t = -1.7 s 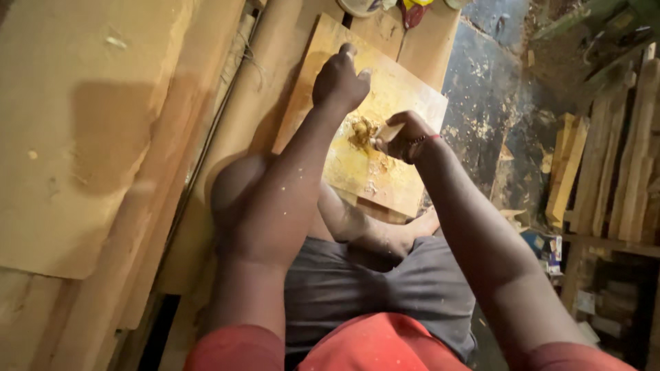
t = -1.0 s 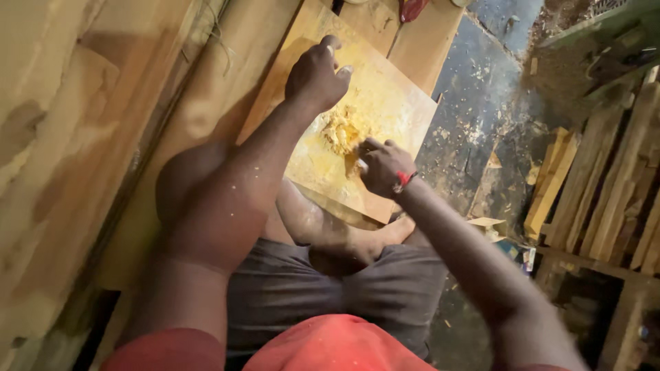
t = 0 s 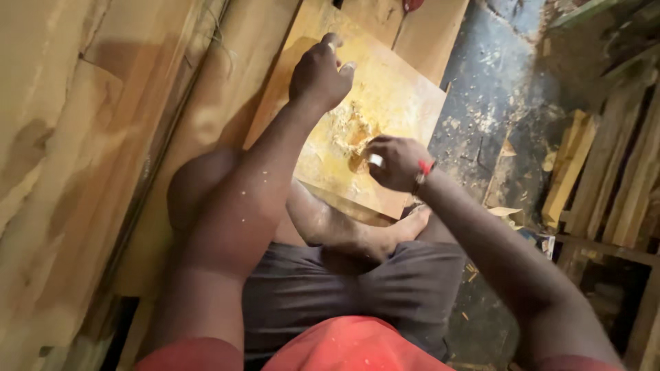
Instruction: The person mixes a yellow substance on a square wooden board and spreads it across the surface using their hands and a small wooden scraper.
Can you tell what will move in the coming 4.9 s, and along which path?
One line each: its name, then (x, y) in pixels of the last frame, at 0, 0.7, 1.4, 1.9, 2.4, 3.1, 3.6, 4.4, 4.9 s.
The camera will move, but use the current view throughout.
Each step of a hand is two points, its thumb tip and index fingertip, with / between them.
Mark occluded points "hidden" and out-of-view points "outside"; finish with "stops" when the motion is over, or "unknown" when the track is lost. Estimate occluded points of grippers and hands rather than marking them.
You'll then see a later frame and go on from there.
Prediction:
small flat wooden scraper: (371, 159) (381, 157) (372, 135) (377, 144) (340, 138) (373, 126) (382, 149) (378, 133) (366, 125)
lump of yellow putty: (355, 132) (365, 143) (357, 134) (355, 126) (340, 152) (353, 140) (359, 128) (361, 135) (359, 125)
left hand: (352, 68)/(339, 46) (374, 73)/(358, 48) (354, 65)/(337, 38) (346, 56)/(329, 28) (339, 64)/(318, 33) (343, 69)/(322, 38) (361, 63)/(342, 32) (353, 63)/(334, 31) (353, 65)/(334, 32)
right hand: (373, 167)/(368, 156) (383, 139)/(380, 143) (367, 135)/(364, 124) (384, 154)/(373, 144) (350, 147)/(337, 131) (366, 137)/(368, 133) (379, 147)/(378, 144) (370, 136)/(368, 119) (371, 138)/(363, 122)

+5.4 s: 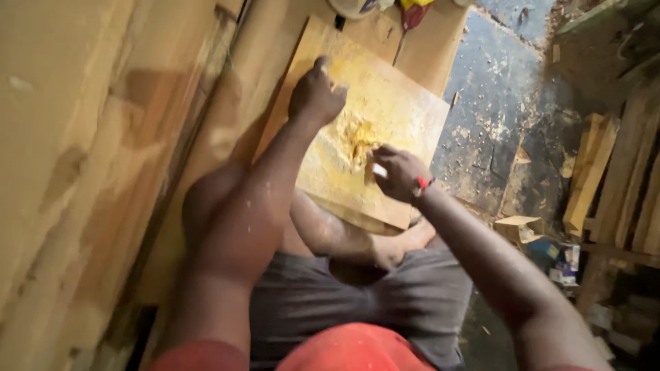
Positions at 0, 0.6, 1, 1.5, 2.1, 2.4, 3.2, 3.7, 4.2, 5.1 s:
small flat wooden scraper: (376, 168) (384, 145) (390, 159) (365, 178) (361, 169) (356, 157) (321, 159) (350, 155) (315, 147) (352, 130)
lump of yellow putty: (359, 138) (367, 155) (358, 149) (349, 160) (337, 157) (337, 141) (322, 146) (339, 152) (323, 164) (358, 157)
left hand: (344, 83)/(325, 56) (348, 87)/(330, 61) (348, 91)/(331, 65) (342, 92)/(326, 68) (344, 96)/(328, 70) (339, 94)/(325, 69) stops
right hand: (375, 177)/(367, 159) (381, 145)/(384, 146) (388, 176)/(389, 168) (361, 186)/(377, 190) (354, 173)/(352, 163) (353, 169)/(346, 151) (340, 173)/(334, 170) (369, 175)/(350, 163) (335, 164)/(319, 156) (355, 141)/(351, 133)

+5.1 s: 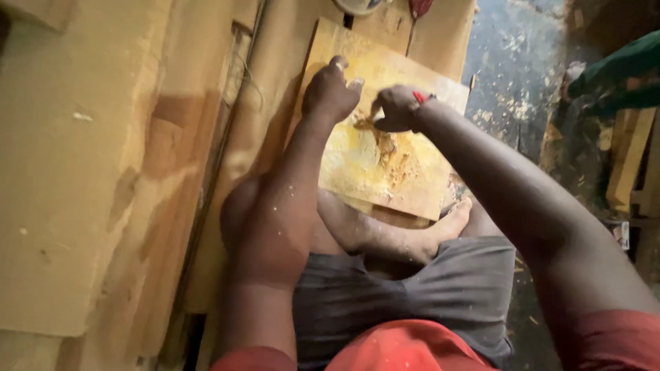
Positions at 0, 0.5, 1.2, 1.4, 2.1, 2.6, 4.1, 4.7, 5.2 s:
small flat wooden scraper: (376, 115) (399, 129) (399, 137) (397, 125) (382, 124) (386, 133) (392, 126) (411, 145) (410, 140)
lump of yellow putty: (386, 142) (388, 149) (380, 144) (375, 123) (367, 121) (375, 111) (376, 124) (391, 132) (385, 129)
left hand: (359, 82)/(343, 64) (365, 85)/(348, 67) (364, 85)/(347, 66) (358, 85)/(340, 64) (360, 86)/(343, 68) (363, 90)/(345, 73) (360, 78)/(340, 64) (366, 76)/(346, 63) (371, 74)/(353, 61)
right hand: (381, 126)/(375, 119) (389, 127)/(395, 132) (406, 124)/(391, 136) (394, 144)/(394, 113) (383, 132)/(375, 115) (380, 136)/(376, 118) (388, 132)/(381, 116) (407, 151)/(408, 148) (402, 125)/(402, 133)

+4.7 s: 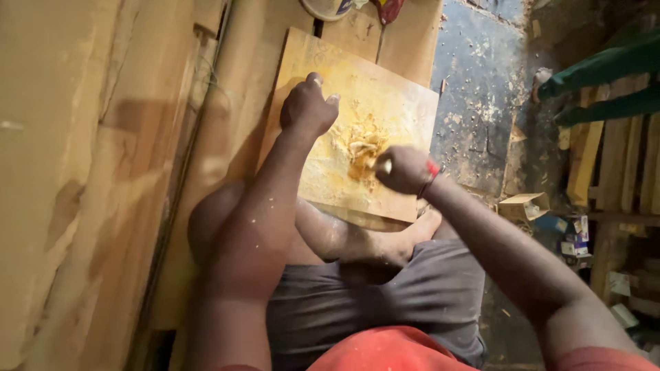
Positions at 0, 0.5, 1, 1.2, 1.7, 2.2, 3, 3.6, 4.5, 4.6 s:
small flat wooden scraper: (383, 166) (383, 159) (380, 134) (360, 133) (380, 162) (327, 151) (377, 156) (362, 124) (386, 149) (388, 146)
lump of yellow putty: (363, 153) (357, 147) (354, 134) (347, 128) (357, 132) (333, 130) (358, 127) (362, 144) stops
left hand: (337, 97)/(317, 82) (342, 95)/(325, 81) (336, 94)/(312, 72) (332, 89)/(310, 71) (330, 89)/(311, 74) (330, 89)/(308, 75) (333, 90)/(316, 76) (295, 83)/(277, 86) (307, 98)/(300, 87) (306, 94)/(300, 85)
right hand: (379, 172)/(380, 168) (375, 145)/(375, 152) (381, 115)/(376, 123) (364, 122)/(352, 124) (381, 167)/(380, 157) (342, 163)/(337, 159) (379, 167)/(373, 149) (351, 126)/(349, 116) (388, 140)/(378, 155) (391, 136)/(380, 150)

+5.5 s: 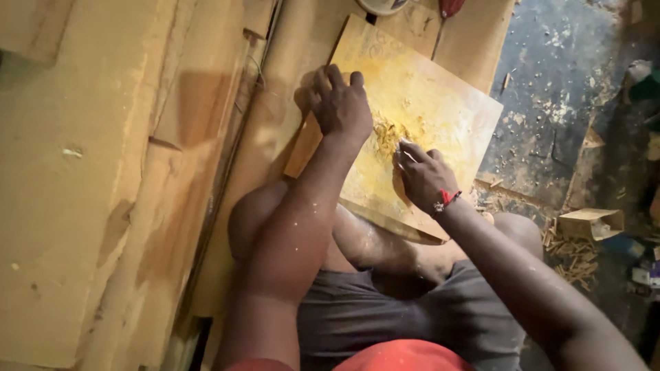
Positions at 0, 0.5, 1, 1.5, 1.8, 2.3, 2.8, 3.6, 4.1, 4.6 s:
small flat wooden scraper: (399, 154) (410, 144) (406, 148) (423, 159) (418, 116) (410, 161) (433, 170) (399, 187) (381, 167) (367, 158)
lump of yellow putty: (388, 138) (391, 146) (393, 128) (401, 147) (412, 144) (397, 155) (417, 153) (391, 154) (373, 154) (365, 148)
left hand: (355, 92)/(352, 78) (359, 94)/(355, 76) (361, 89)/(358, 63) (358, 93)/(354, 48) (365, 94)/(356, 55) (362, 96)/(357, 73) (370, 98)/(363, 73) (367, 100)/(365, 76) (370, 87)/(363, 57) (362, 82)/(355, 62)
right hand: (400, 170)/(393, 152) (408, 152)/(400, 138) (406, 158)/(398, 137) (414, 166)/(413, 154) (412, 128)/(415, 118) (408, 164)/(410, 167) (429, 162)/(431, 171) (395, 188)/(404, 192) (382, 179)/(371, 158) (384, 174)/(369, 162)

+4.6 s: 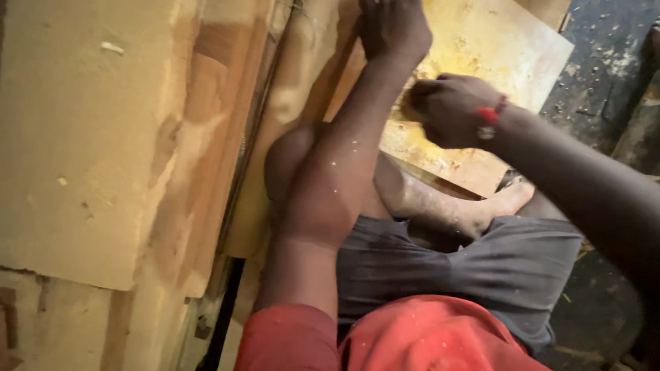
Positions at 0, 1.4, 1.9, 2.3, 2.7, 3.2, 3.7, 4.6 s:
small flat wooden scraper: (410, 106) (458, 75) (483, 107) (487, 104) (447, 103) (471, 106) (439, 68) (491, 95)
lump of yellow putty: (409, 95) (453, 92) (450, 102) (439, 98) (425, 86) (438, 92) (426, 83) (459, 90)
right hand: (430, 123)/(412, 110) (455, 95)/(451, 77) (477, 89)/(472, 100) (495, 85)/(475, 96) (454, 118)/(444, 91) (478, 121)/(475, 112) (460, 100)/(448, 88) (504, 117)/(486, 101)

